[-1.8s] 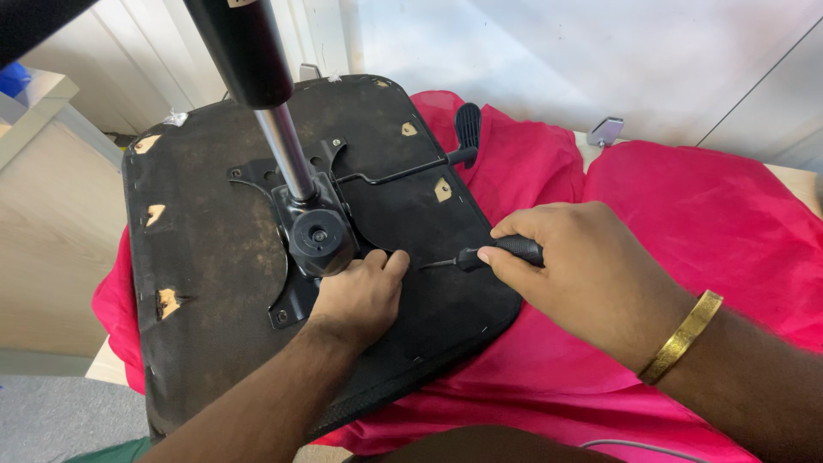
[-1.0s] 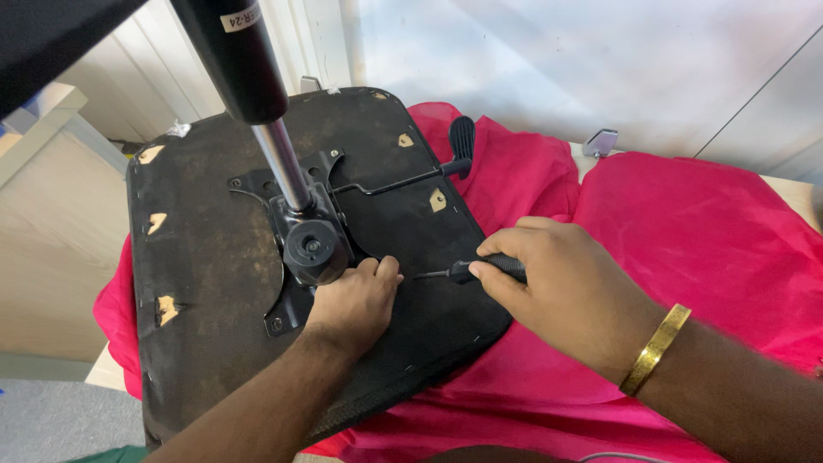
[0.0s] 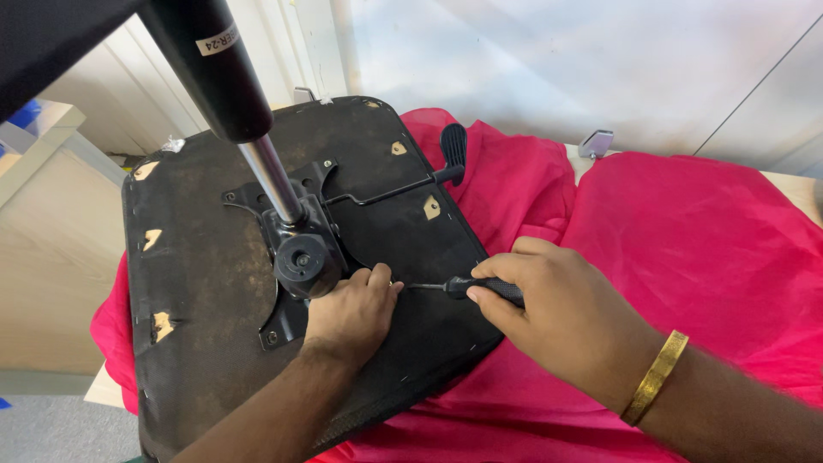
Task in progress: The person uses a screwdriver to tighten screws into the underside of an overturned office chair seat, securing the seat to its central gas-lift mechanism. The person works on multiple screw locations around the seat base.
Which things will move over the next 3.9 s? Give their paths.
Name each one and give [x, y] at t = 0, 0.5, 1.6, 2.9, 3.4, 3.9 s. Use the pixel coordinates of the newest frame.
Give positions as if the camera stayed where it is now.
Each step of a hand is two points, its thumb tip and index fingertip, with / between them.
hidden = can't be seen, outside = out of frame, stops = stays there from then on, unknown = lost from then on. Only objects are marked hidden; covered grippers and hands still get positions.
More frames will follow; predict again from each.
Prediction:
black-handled screwdriver: [460, 287] [462, 287] [458, 290] [446, 296] stops
right hand: [470, 296]/[477, 273] [470, 292]/[478, 271] [464, 299]/[473, 280] [444, 315]/[451, 289] stops

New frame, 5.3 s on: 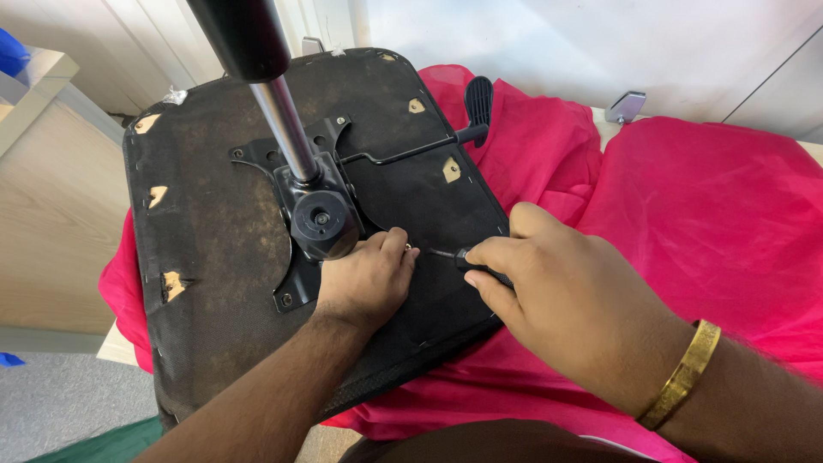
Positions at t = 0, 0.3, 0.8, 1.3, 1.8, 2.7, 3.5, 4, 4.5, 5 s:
left hand: [413, 250]/[398, 246] [404, 255]/[400, 241] [409, 256]/[408, 239] [414, 246]/[394, 252] [407, 257]/[413, 237] [408, 250]/[397, 251] stops

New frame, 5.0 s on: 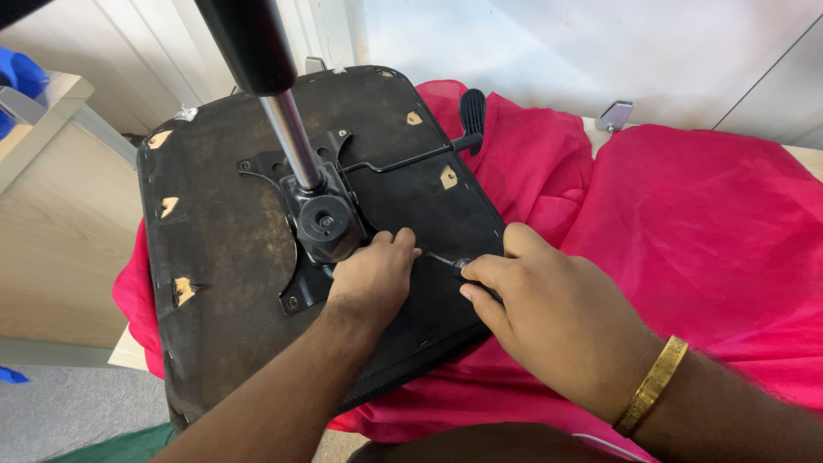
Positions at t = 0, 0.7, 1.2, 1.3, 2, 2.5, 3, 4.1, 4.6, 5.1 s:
black-handled screwdriver: [464, 268] [466, 268] [467, 270] [465, 270] [455, 267] [457, 276] [476, 277] [511, 361] [548, 405] [550, 404]
left hand: [417, 253]/[398, 251] [416, 241]/[395, 244] [398, 252]/[393, 244] [407, 245]/[388, 248] [394, 260]/[386, 254] [407, 267]/[380, 265] [407, 255]/[393, 255] [419, 256]/[398, 247] [412, 252]/[392, 260] [414, 246]/[394, 273]
right hand: [463, 298]/[469, 272] [468, 301]/[471, 273] [470, 305]/[475, 276] [470, 303]/[476, 275] [460, 290]/[466, 278] [459, 304]/[463, 292] [485, 310]/[481, 295] [547, 382]/[550, 377] [554, 427]/[569, 420] [557, 427]/[569, 423]

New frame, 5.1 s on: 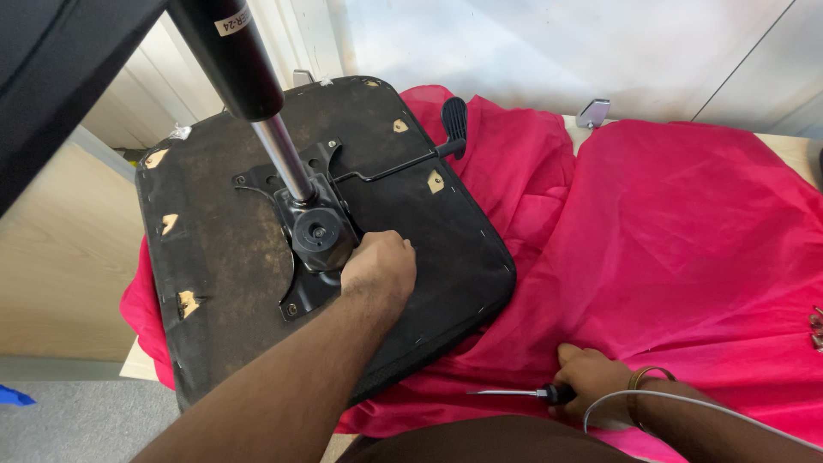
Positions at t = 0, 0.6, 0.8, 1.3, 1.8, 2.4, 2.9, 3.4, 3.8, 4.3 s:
black-handled screwdriver: [547, 392] [546, 391] [545, 389] [544, 387] [558, 295] [535, 277] [658, 283] [657, 296] [718, 315] [780, 327]
small metal screw: hidden [400, 254] [400, 253] [393, 234] [455, 275] [499, 313] [610, 296] [612, 304] [660, 311] [706, 297]
left hand: [406, 244]/[389, 271] [405, 254]/[401, 255] [402, 259]/[405, 256] [403, 231]/[404, 239] [446, 282]/[451, 273] [494, 323]/[484, 310] [351, 342]/[354, 354] [252, 386]/[267, 424] [259, 389]/[276, 424] [267, 380]/[286, 405]
right hand: [553, 414]/[566, 410] [554, 416]/[570, 411] [557, 413]/[571, 408] [556, 413]/[569, 406] [535, 318]/[532, 325] [509, 309]/[513, 322] [622, 299]/[617, 303] [622, 313]/[618, 313] [674, 320]/[670, 317] [725, 304]/[718, 302]

